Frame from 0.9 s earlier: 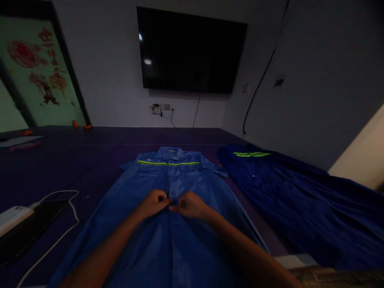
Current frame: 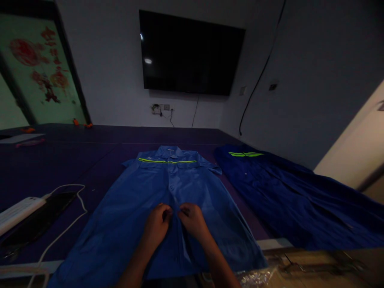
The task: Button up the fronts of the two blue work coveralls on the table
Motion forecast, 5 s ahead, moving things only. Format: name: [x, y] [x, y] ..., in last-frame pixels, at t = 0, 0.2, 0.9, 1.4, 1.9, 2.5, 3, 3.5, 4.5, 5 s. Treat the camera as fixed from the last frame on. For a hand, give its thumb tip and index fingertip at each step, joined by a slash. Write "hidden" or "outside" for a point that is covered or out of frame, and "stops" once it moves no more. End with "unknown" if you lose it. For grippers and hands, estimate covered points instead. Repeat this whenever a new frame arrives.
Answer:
left hand: [170, 212]/[173, 214] [170, 210]/[172, 211] [168, 212]/[172, 213] [168, 210]/[172, 210] [168, 210]/[170, 207] [167, 212]/[170, 208] [168, 213]/[168, 210] [166, 213]/[169, 215] stops

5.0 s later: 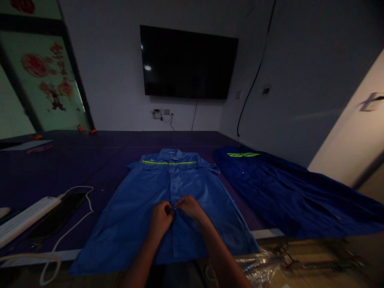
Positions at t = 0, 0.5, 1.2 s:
left hand: [172, 212]/[173, 212] [170, 208]/[173, 210] [170, 247]/[176, 244]

